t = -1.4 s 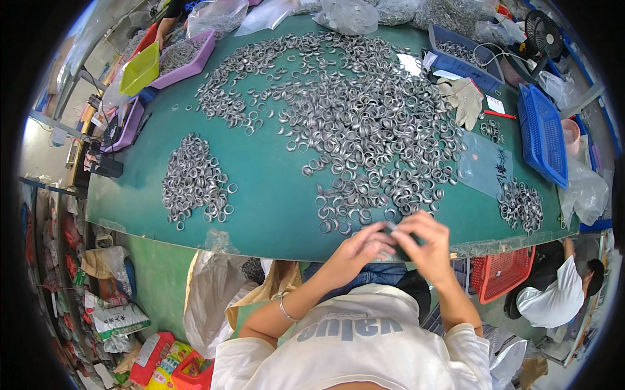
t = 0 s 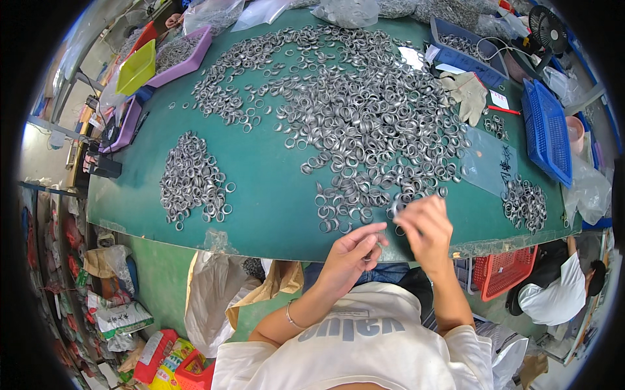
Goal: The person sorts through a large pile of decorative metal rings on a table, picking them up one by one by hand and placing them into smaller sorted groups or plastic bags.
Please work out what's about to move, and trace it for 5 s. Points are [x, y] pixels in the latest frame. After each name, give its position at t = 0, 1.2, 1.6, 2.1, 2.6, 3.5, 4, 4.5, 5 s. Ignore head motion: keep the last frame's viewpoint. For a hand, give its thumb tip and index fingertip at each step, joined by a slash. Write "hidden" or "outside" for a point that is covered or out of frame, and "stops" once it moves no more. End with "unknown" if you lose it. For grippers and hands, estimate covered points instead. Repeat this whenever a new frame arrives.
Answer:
silver metal ring: [394, 209] [387, 255] [390, 251] [385, 257] [385, 257] [384, 256] [402, 252] [402, 255] [405, 258]
left hand: [374, 238]/[384, 225] [384, 269]/[392, 240] [379, 258]/[390, 236] [377, 253]/[391, 238] [375, 253]/[394, 244] [378, 250]/[386, 244] [387, 248]/[401, 243] [386, 252]/[396, 244] [389, 253]/[395, 246]
right hand: [400, 221]/[401, 214] [394, 261]/[395, 254] [385, 261]/[393, 241] [378, 269]/[387, 247] [378, 268]/[387, 244] [383, 268]/[385, 240] [397, 264]/[399, 238] [399, 266]/[400, 237] [397, 270]/[403, 241]

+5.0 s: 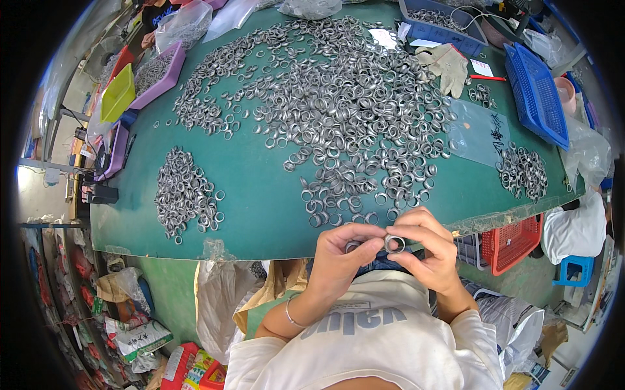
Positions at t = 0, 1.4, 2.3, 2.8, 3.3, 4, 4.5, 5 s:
silver metal ring: [394, 244] [380, 236] [386, 238] [392, 229] [391, 232] [390, 231] [379, 231] [378, 228]
left hand: [377, 241]/[384, 233] [372, 233]/[381, 226] [375, 240]/[384, 227] [378, 238]/[389, 224] [378, 240]/[385, 223] [376, 234]/[386, 221] [377, 230]/[387, 220] [380, 228]/[389, 215]
right hand: [388, 257]/[389, 227] [379, 247]/[373, 226] [383, 247]/[381, 229] [388, 239]/[387, 218] [389, 244]/[388, 220] [386, 244]/[388, 220] [397, 231]/[396, 216] [401, 209]/[405, 186]

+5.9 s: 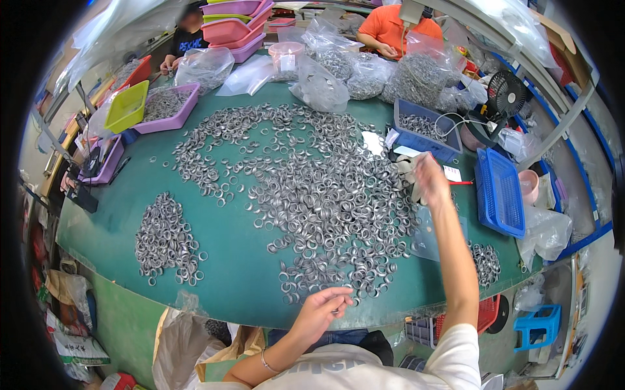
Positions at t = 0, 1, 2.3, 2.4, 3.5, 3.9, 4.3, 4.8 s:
left hand: [338, 299]/[346, 290] [334, 306]/[343, 298] [346, 301]/[357, 301] [346, 301]/[357, 302] [348, 307]/[354, 296] [347, 305]/[354, 300] [348, 302]/[353, 293] [351, 306]/[357, 299]
right hand: [420, 158]/[414, 158] [362, 290]/[364, 274] [358, 318]/[358, 308] [359, 318]/[359, 308] [375, 282]/[380, 278] [373, 283]/[374, 286] [380, 278]/[381, 277] [391, 284]/[393, 277]

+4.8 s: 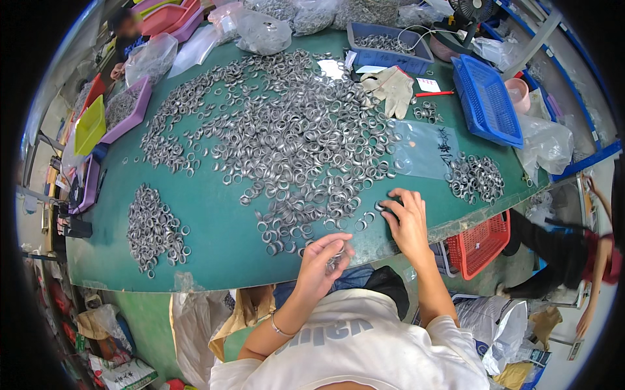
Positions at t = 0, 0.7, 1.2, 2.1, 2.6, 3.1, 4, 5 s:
left hand: [343, 244]/[349, 235] [343, 243]/[350, 240] [350, 250]/[360, 250] [342, 250]/[348, 245] [330, 248]/[343, 247] [335, 248]/[342, 252] [341, 252]/[347, 248] [337, 257]/[344, 245]
right hand: [387, 213]/[387, 204] [379, 215]/[380, 209] [364, 239]/[360, 231] [357, 219]/[360, 209] [365, 211]/[368, 208] [474, 177]/[477, 178] [368, 213]/[372, 208] [369, 222]/[369, 219]

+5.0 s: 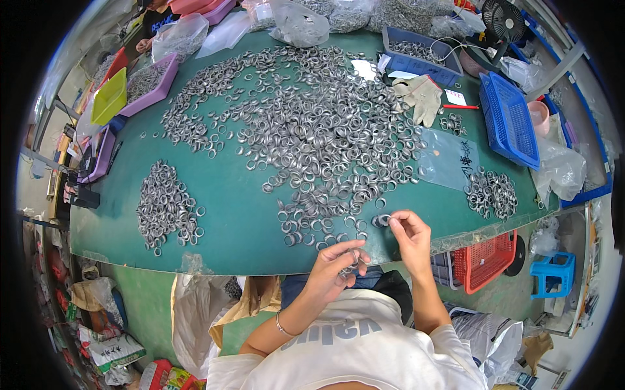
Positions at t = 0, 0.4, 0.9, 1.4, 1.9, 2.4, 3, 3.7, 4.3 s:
handful of silver metal rings: [349, 267] [353, 262] [348, 264] [349, 263] [288, 239] hidden hidden hidden hidden
silver metal ring: [385, 220] [369, 249] [369, 257] [372, 253] hidden hidden hidden hidden hidden
silver metal ring: hidden hidden hidden hidden [377, 221] [376, 220] [340, 259] hidden hidden
left hand: [355, 254]/[363, 243] [359, 257]/[368, 242] [362, 265]/[369, 242] [363, 264]/[367, 246] [295, 239]/[299, 231] [186, 216]/[183, 205] [302, 275]/[300, 244] [329, 261]/[335, 243] [330, 257]/[340, 249]
right hand: [389, 224]/[389, 220] [378, 251]/[378, 247] [376, 263]/[374, 257] [374, 253]/[374, 248] [379, 230]/[383, 224] [379, 227]/[383, 224] [346, 263]/[347, 259] [356, 237]/[360, 233] [355, 223]/[359, 220]

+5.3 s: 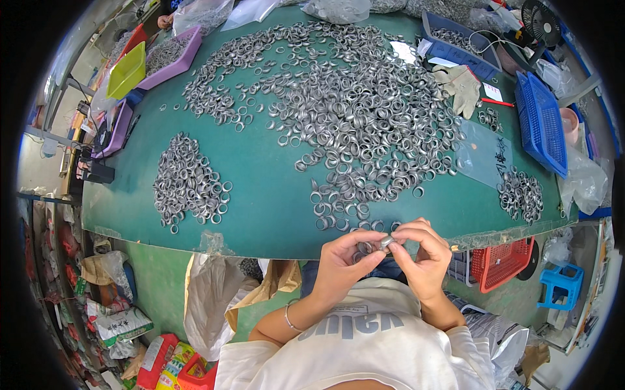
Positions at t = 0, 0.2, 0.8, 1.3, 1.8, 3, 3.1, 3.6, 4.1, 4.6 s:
silver metal ring: hidden hidden hidden hidden hidden hidden hidden hidden [390, 199] [386, 230]
left hand: [381, 256]/[383, 236] [381, 257]/[383, 235] [383, 254]/[386, 236] [381, 248]/[385, 238] [385, 248]/[387, 241] [368, 241]/[374, 232] [373, 248]/[379, 238] [359, 227]/[363, 219] [357, 229]/[364, 218] [385, 233]/[390, 220]
right hand: [388, 245]/[395, 233] [389, 246]/[395, 234] [394, 242]/[393, 236] [394, 243]/[395, 237] [391, 247]/[394, 240] [431, 93]/[427, 88] [420, 132]/[417, 122] [379, 207]/[383, 169] [402, 204]/[401, 196] [396, 235]/[395, 223]

